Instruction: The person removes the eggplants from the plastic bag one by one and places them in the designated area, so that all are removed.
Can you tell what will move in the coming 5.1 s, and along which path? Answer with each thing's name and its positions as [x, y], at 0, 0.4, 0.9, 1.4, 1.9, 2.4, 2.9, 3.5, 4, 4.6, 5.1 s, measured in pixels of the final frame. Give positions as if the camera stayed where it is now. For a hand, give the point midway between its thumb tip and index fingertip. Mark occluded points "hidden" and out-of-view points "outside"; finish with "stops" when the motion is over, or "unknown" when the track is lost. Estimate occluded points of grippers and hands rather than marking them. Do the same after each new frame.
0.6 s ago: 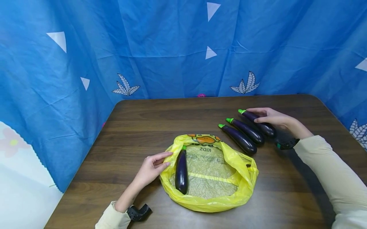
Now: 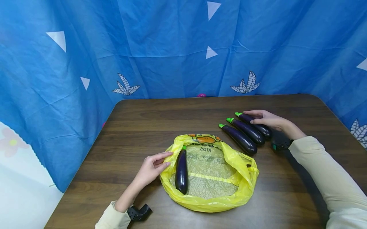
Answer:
purple eggplant: [181, 171] [181, 171] [181, 171] [181, 171] [181, 171] [181, 171] [181, 171] [180, 172] [181, 171] [185, 171] [189, 169]
right hand: [249, 117] [249, 116] [253, 114] [258, 110] [227, 111] [193, 148] [182, 158] [178, 162] [178, 163] [180, 164] [184, 163]

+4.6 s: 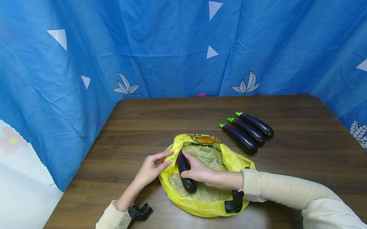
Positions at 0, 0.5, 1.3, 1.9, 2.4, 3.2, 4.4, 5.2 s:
purple eggplant: [185, 170] [189, 168] [197, 167] [206, 159] [220, 144] [251, 128] [269, 113] hidden
right hand: [181, 163] [185, 162] [193, 160] [202, 152] [218, 138] [251, 122] [267, 108] unknown

